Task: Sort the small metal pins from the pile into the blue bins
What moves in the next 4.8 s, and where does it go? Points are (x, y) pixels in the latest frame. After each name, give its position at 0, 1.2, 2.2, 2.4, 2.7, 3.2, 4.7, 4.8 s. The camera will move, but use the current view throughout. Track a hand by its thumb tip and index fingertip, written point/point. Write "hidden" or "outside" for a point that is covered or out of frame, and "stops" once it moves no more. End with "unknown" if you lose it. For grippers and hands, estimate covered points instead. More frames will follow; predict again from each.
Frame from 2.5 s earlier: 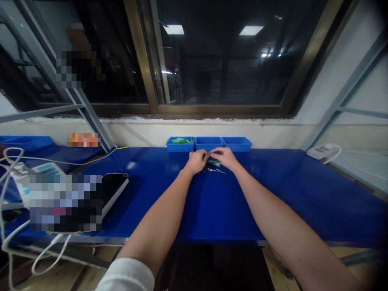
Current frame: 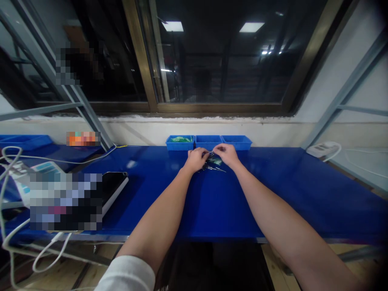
small metal pin: hidden hidden hidden hidden (210, 152) (229, 141) hidden hidden
right hand: (215, 149)/(214, 150) (211, 158)/(210, 157) (210, 157)/(211, 159) (212, 151)/(213, 156) (212, 151)/(211, 151) (230, 144)/(229, 140) (214, 152)/(213, 154) (213, 152)/(211, 153)

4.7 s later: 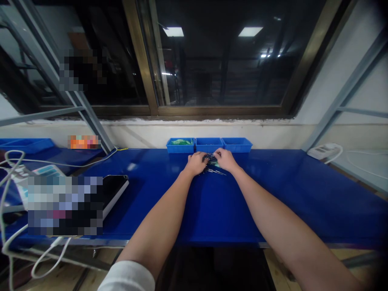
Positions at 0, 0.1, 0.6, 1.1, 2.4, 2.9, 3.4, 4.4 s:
right hand: (214, 155)/(213, 156) (213, 154)/(212, 156) (215, 151)/(215, 151) (214, 152)/(216, 140) (212, 160)/(211, 161) (211, 157)/(212, 159) (212, 156)/(210, 157) (227, 151)/(229, 141)

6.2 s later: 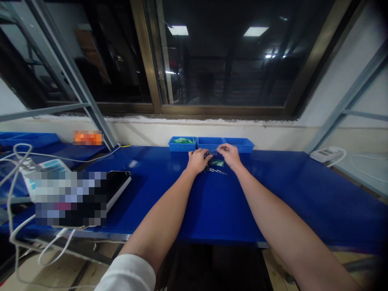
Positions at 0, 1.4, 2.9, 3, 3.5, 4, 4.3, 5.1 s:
left hand: (211, 155)/(210, 153) (206, 160)/(207, 161) (206, 153)/(209, 155) (206, 152)/(209, 154) (209, 151)/(210, 151) (203, 152)/(206, 148) (204, 155)/(205, 151) (209, 160)/(211, 159)
right hand: (218, 149)/(218, 149) (213, 159)/(213, 157) (213, 154)/(212, 154) (212, 154)/(213, 154) (215, 151)/(214, 150) (228, 151)/(232, 140) (221, 154)/(219, 154) (218, 160)/(218, 160)

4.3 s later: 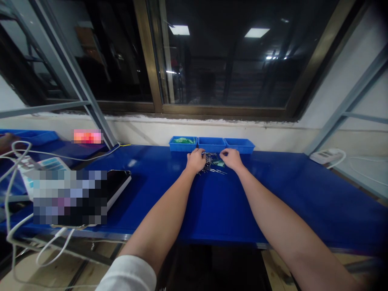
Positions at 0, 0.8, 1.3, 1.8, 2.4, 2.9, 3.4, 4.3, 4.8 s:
left hand: (204, 155)/(205, 151) (210, 160)/(211, 159) (206, 151)/(207, 153) (208, 149)/(208, 150) (206, 156)/(207, 155) (207, 159)/(208, 159) (209, 160)/(209, 160) (209, 155)/(210, 153) (211, 154)/(211, 155)
right hand: (221, 155)/(219, 154) (218, 161)/(218, 161) (214, 155)/(213, 157) (220, 148)/(219, 148) (227, 152)/(230, 142) (213, 159)/(212, 160) (214, 159)/(212, 159) (213, 153)/(213, 154) (215, 150)/(216, 153)

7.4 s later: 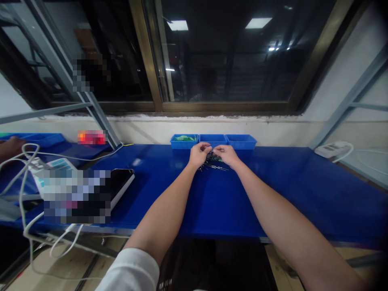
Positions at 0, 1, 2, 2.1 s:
small green plastic packet: (220, 160) (220, 160) (222, 148) (217, 147)
small metal pin: (212, 150) (234, 139) hidden hidden
left hand: (211, 148)/(210, 146) (212, 159)/(215, 156) (210, 153)/(210, 146) (212, 152)/(209, 143)
right hand: (212, 151)/(213, 152) (235, 144)/(235, 139) (221, 151)/(225, 147) (218, 151)/(221, 146)

